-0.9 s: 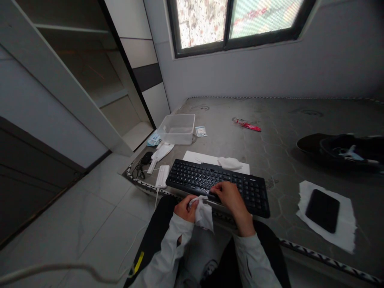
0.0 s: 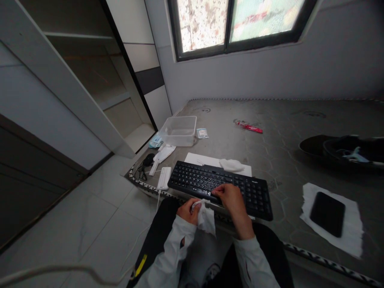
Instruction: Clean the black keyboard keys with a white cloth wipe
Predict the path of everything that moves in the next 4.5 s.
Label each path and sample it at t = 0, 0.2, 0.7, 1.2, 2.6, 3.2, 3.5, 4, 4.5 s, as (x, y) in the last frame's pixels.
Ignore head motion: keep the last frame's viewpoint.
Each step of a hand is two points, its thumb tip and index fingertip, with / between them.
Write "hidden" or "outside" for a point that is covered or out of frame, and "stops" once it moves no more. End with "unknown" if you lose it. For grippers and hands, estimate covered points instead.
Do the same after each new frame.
white cloth wipe: (206, 218) (207, 220) (207, 221) (207, 221) (208, 223) (214, 223) stops
left hand: (199, 205)/(201, 204) (200, 206)/(203, 205) (199, 207)/(203, 206) (199, 207)/(203, 206) (200, 209)/(204, 208) (205, 214)/(212, 196) (205, 215)/(212, 196) (206, 208)/(209, 194) (207, 211)/(211, 195)

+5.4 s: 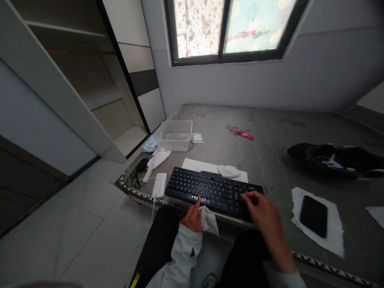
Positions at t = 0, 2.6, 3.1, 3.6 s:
white cloth wipe: (209, 221) hidden (207, 219) (225, 235)
small black keycap: hidden (226, 154) (218, 213) (230, 237)
right hand: (244, 195)/(244, 198) (225, 157)/(225, 156) (221, 215)/(217, 211) (235, 247)/(228, 237)

